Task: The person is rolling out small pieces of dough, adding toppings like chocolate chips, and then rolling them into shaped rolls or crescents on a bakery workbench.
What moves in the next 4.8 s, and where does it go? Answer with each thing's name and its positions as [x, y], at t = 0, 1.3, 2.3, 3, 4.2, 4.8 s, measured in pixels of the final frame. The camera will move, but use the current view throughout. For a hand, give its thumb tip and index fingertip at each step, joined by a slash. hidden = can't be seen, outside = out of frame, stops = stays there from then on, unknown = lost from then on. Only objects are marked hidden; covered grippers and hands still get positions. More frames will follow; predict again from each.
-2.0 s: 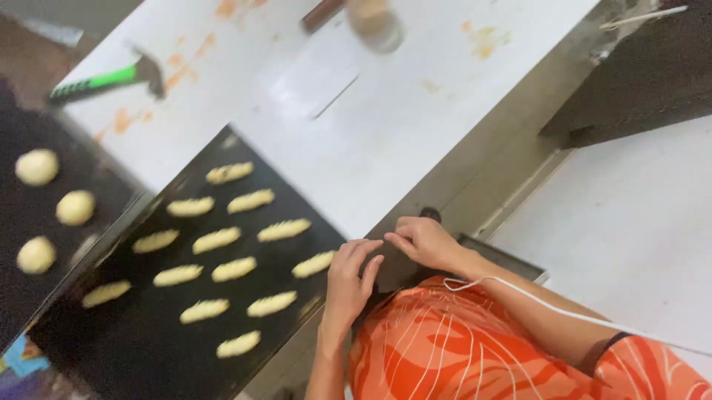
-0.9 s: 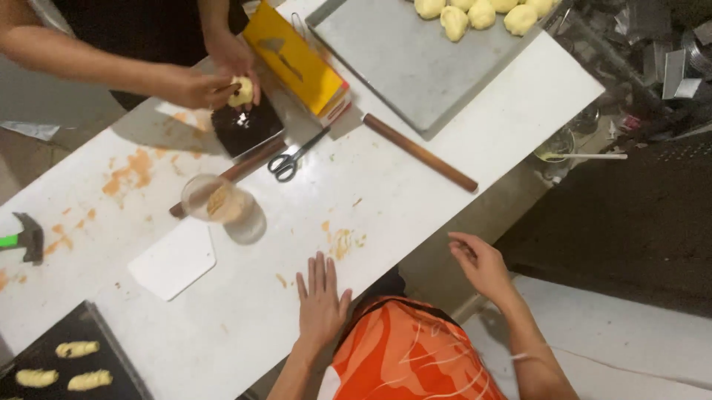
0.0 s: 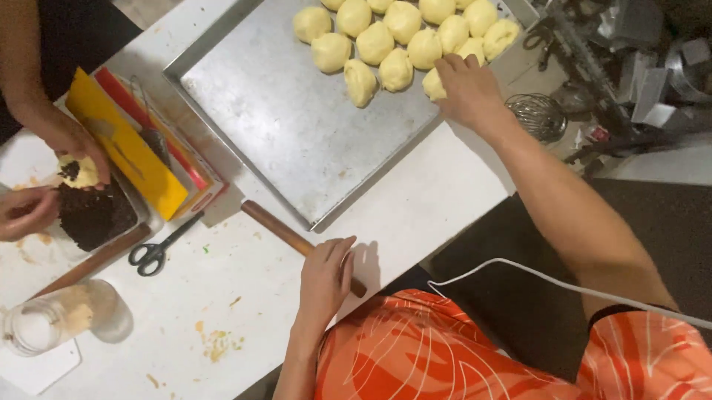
yellow dough piece: [437, 84] [329, 188] outside outside outside outside
yellow dough piece: [359, 82] [356, 82] [228, 377] outside outside outside
left hand: [350, 255]/[355, 239] [350, 193]/[298, 167] outside outside outside outside
right hand: [438, 103]/[439, 66] [351, 108]/[358, 60] outside/[202, 388] outside outside/[137, 398] outside

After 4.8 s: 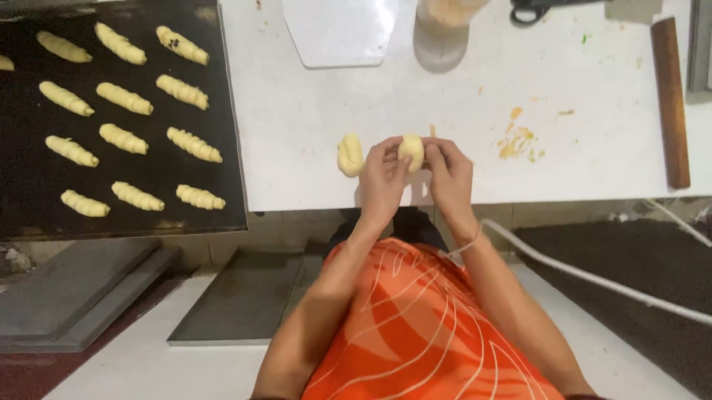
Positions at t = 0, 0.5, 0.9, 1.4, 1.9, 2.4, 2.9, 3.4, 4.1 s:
yellow dough piece: [350, 156] [350, 156] [350, 156] [358, 149] [356, 137] [352, 134] [354, 144] [352, 165] [356, 146]
yellow dough piece: [412, 152] [397, 153] [389, 163] [393, 146] [396, 137] [393, 136] [391, 147] [389, 170] [391, 147]
wooden rolling pin: [671, 103] [671, 103] [588, 115] [381, 135] [379, 101] [379, 141] [376, 188] [373, 137] [381, 97]
left hand: [406, 155]/[398, 137] [419, 188]/[400, 149] [341, 187]/[336, 160] [346, 121]/[329, 87] [343, 89]/[318, 58] [352, 166]/[331, 129] [349, 193]/[326, 162] [335, 101]/[309, 64] [341, 97]/[313, 67]
right hand: [430, 146]/[419, 138] [647, 131]/[693, 128] [606, 164]/[599, 168] [414, 122]/[415, 93] [412, 98]/[414, 67] [416, 162]/[423, 127] [401, 196]/[420, 163] [404, 109]/[414, 79] [406, 113]/[419, 78]

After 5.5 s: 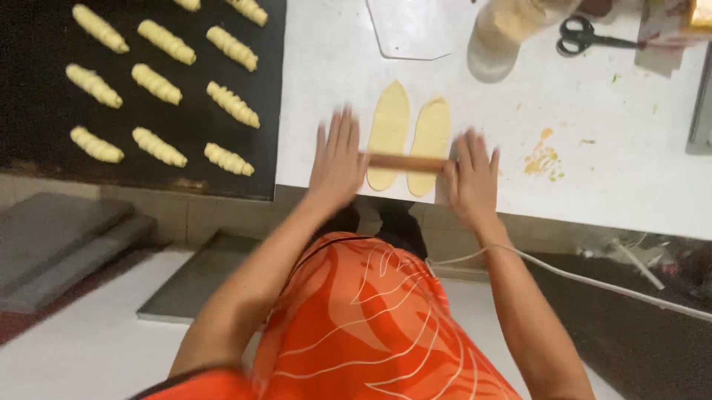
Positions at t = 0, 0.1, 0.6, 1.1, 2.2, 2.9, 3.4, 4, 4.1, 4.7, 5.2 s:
yellow dough piece: [428, 147] [418, 149] [405, 140] [463, 79] [505, 102] [527, 115] [499, 171] [316, 228] [260, 230] [275, 147] [282, 144]
wooden rolling pin: [408, 163] [413, 135] [399, 194] [427, 105] [511, 141] [620, 139] stops
left hand: [372, 153]/[357, 121] [387, 83]/[364, 45] [353, 193]/[350, 175] [392, 88]/[365, 53] [433, 112]/[432, 91] [452, 108]/[453, 102] [459, 189]/[463, 180] [347, 193]/[340, 188] [329, 165]/[322, 160] [310, 198]/[299, 177] [306, 214]/[312, 196]
right hand: [446, 162]/[458, 137] [455, 113]/[470, 84] [434, 209]/[443, 189] [454, 119]/[469, 86] [540, 166]/[551, 152] [453, 115]/[452, 111] [477, 195]/[464, 202] [386, 201]/[389, 195] [366, 171]/[371, 169] [330, 199]/[329, 179] [320, 227]/[312, 191]

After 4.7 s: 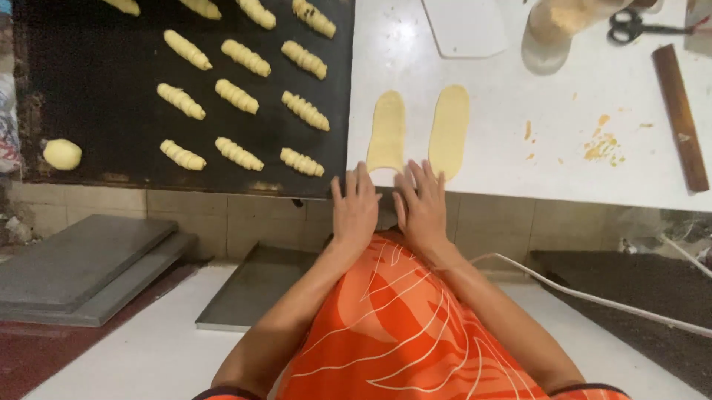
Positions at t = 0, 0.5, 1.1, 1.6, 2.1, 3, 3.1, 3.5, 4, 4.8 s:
yellow dough piece: [448, 133] [448, 133] [448, 133] [448, 133] [444, 139] [466, 169] [470, 188] [456, 119] [430, 137] [433, 127]
yellow dough piece: [386, 133] [383, 133] [393, 136] [406, 130] [418, 124] stops
left hand: [377, 193]/[367, 174] [374, 209]/[378, 192] [377, 111]/[379, 102] [389, 114]/[389, 90] [442, 109]/[441, 90] [465, 161]/[465, 156] [465, 181]/[469, 172] [445, 132]/[445, 125] [422, 203]/[425, 181] [415, 210]/[421, 191]
right hand: [397, 194]/[397, 174] [386, 222]/[380, 186] [396, 114]/[400, 102] [389, 120]/[388, 96] [452, 110]/[460, 93] [493, 163]/[486, 167] [495, 179]/[486, 179] [486, 131]/[486, 128] [423, 203]/[427, 178] [441, 200]/[437, 184]

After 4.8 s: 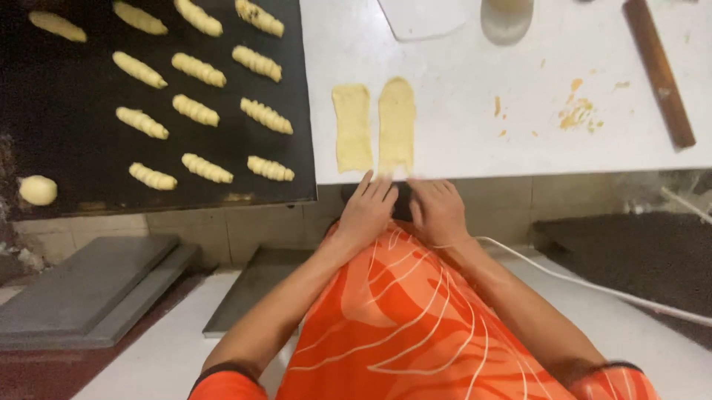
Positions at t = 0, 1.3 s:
yellow dough piece: [353, 128] [372, 145]
left hand: [392, 209]/[394, 191] [351, 133]/[346, 104]
right hand: [414, 197]/[407, 182] [349, 128]/[349, 101]

